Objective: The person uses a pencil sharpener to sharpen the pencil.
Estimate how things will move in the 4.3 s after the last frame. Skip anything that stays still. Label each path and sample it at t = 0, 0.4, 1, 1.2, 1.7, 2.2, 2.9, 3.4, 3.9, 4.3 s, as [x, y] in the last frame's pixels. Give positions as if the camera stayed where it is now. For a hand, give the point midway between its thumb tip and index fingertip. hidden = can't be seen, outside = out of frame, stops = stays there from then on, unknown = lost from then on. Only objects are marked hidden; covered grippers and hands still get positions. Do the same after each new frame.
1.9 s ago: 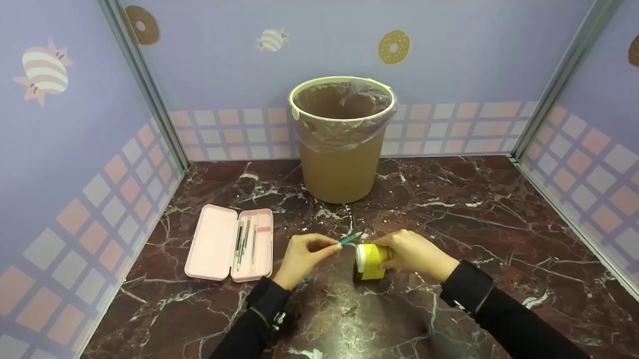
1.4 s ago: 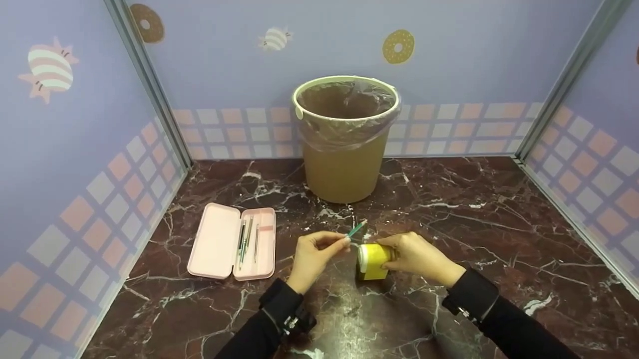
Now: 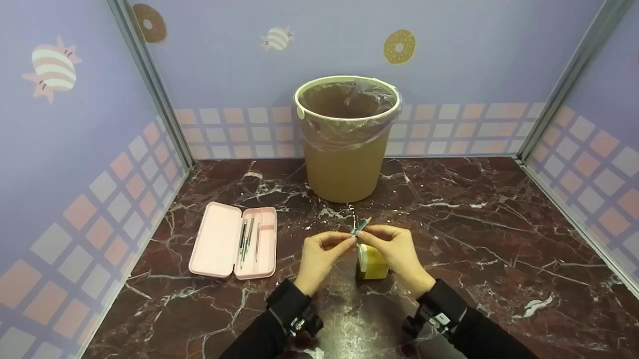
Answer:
short green pencil: [360, 227] [357, 230] [351, 244] [349, 249] [349, 249] [343, 249] [331, 253] [304, 245] [263, 243] [247, 250]
left hand: [350, 234] [347, 236] [343, 240] [343, 244] [341, 245] [330, 246] unknown
right hand: [357, 227] [355, 230] [350, 247] [348, 250] [347, 249] [349, 247] [337, 246] [310, 236] [272, 229] [258, 228]

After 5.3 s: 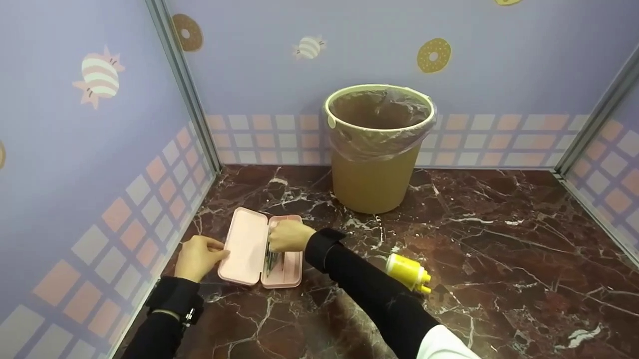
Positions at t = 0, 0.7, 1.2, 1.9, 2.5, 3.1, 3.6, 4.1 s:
left hand: [222, 246] [223, 246] [224, 247] [224, 245] [224, 246] [225, 246] [224, 246] [244, 233]
right hand: [276, 242] [272, 244] [270, 245] [275, 241] [326, 237] [389, 254] [401, 266] [401, 264]

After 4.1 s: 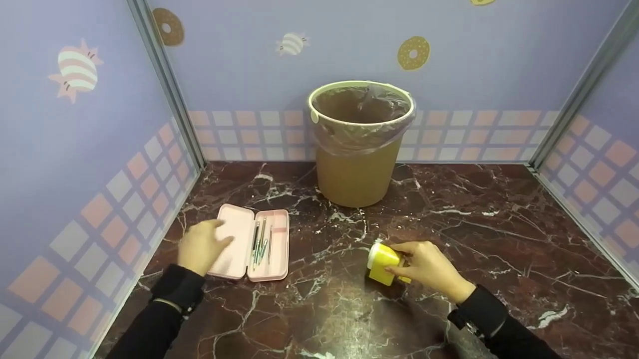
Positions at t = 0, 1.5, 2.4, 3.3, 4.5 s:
yellow crank pencil sharpener: [384, 263] [375, 250] [369, 251] [372, 274] [372, 263]
left hand: [229, 227] [361, 253] [354, 251] [356, 267] [367, 262]
right hand: [383, 254] [381, 239] [385, 245] [383, 260] [375, 256]

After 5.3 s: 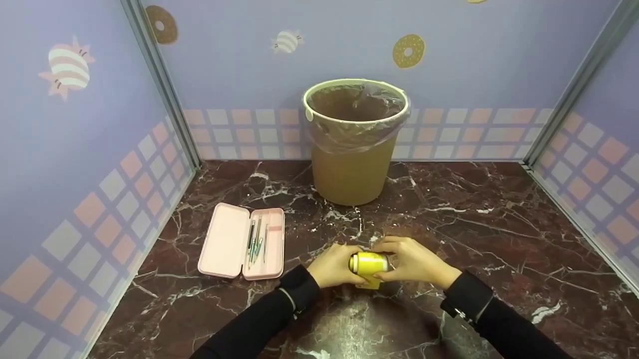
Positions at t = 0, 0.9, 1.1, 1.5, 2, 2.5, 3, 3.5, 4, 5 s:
clear yellow shavings drawer: hidden hidden hidden hidden [385, 281] [389, 281] [398, 279] [414, 262] [428, 183] [386, 98]
right hand: [369, 260] [374, 271] [374, 271] [376, 274] [376, 274] [379, 272] [399, 274] [415, 258] [429, 180] [385, 99]

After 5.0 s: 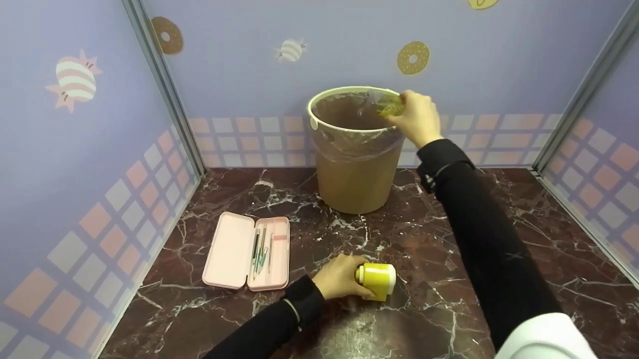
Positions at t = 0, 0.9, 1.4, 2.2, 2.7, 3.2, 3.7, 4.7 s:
clear yellow shavings drawer: [391, 106] [364, 109] hidden hidden [374, 105] [388, 106] [401, 112] [416, 237]
right hand: [391, 107] [363, 106] [358, 110] [359, 107] [376, 101] [385, 105] [398, 109] [415, 234]

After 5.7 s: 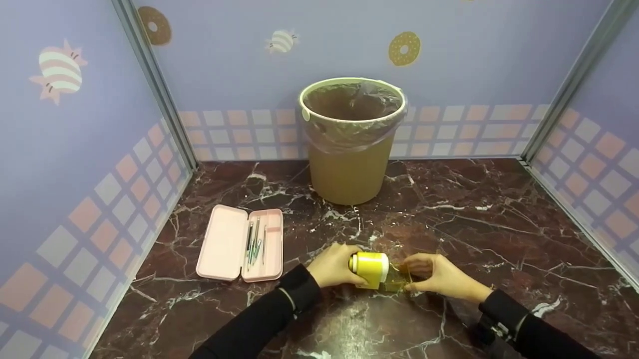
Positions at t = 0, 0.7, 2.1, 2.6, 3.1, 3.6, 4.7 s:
yellow crank pencil sharpener: [370, 269] [370, 269] [369, 269] [370, 268] [370, 268] [384, 251] [465, 215]
left hand: [361, 267] [361, 268] [361, 268] [361, 267] [361, 268] [354, 244] [305, 201]
right hand: [400, 271] [393, 270] [374, 272] [372, 272] [372, 272] [388, 255] [463, 222]

